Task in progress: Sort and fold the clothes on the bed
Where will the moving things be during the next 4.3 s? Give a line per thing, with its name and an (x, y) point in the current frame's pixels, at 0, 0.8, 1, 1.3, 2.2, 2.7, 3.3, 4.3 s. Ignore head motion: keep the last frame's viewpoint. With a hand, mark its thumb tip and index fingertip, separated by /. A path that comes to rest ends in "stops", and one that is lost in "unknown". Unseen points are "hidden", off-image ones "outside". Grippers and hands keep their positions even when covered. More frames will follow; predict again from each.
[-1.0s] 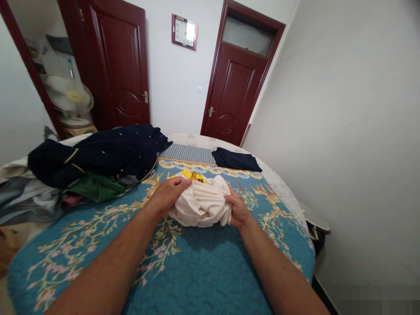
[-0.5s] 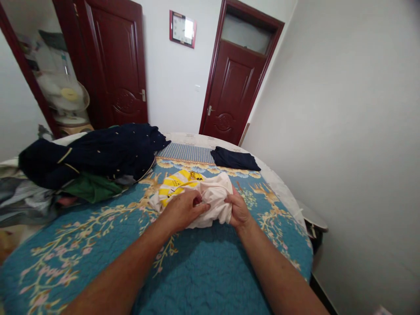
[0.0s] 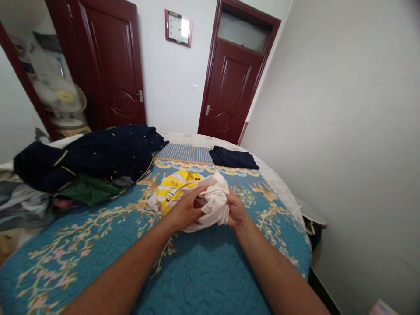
cream T-shirt with yellow print: (194, 198) (185, 193) (168, 193) (159, 205) (164, 204) (180, 201) (184, 202) (193, 214)
left hand: (211, 207)/(210, 187) (140, 158)/(150, 161) (100, 160)/(114, 168) (99, 170)/(115, 177) (194, 203)/(188, 201) (141, 167)/(142, 166) (123, 170)/(123, 171) (183, 215)/(177, 216)
right hand: (218, 199)/(215, 179) (226, 190)/(226, 175) (219, 194)/(216, 184) (214, 198)/(211, 191) (212, 198)/(212, 196) (234, 188)/(230, 183) unknown

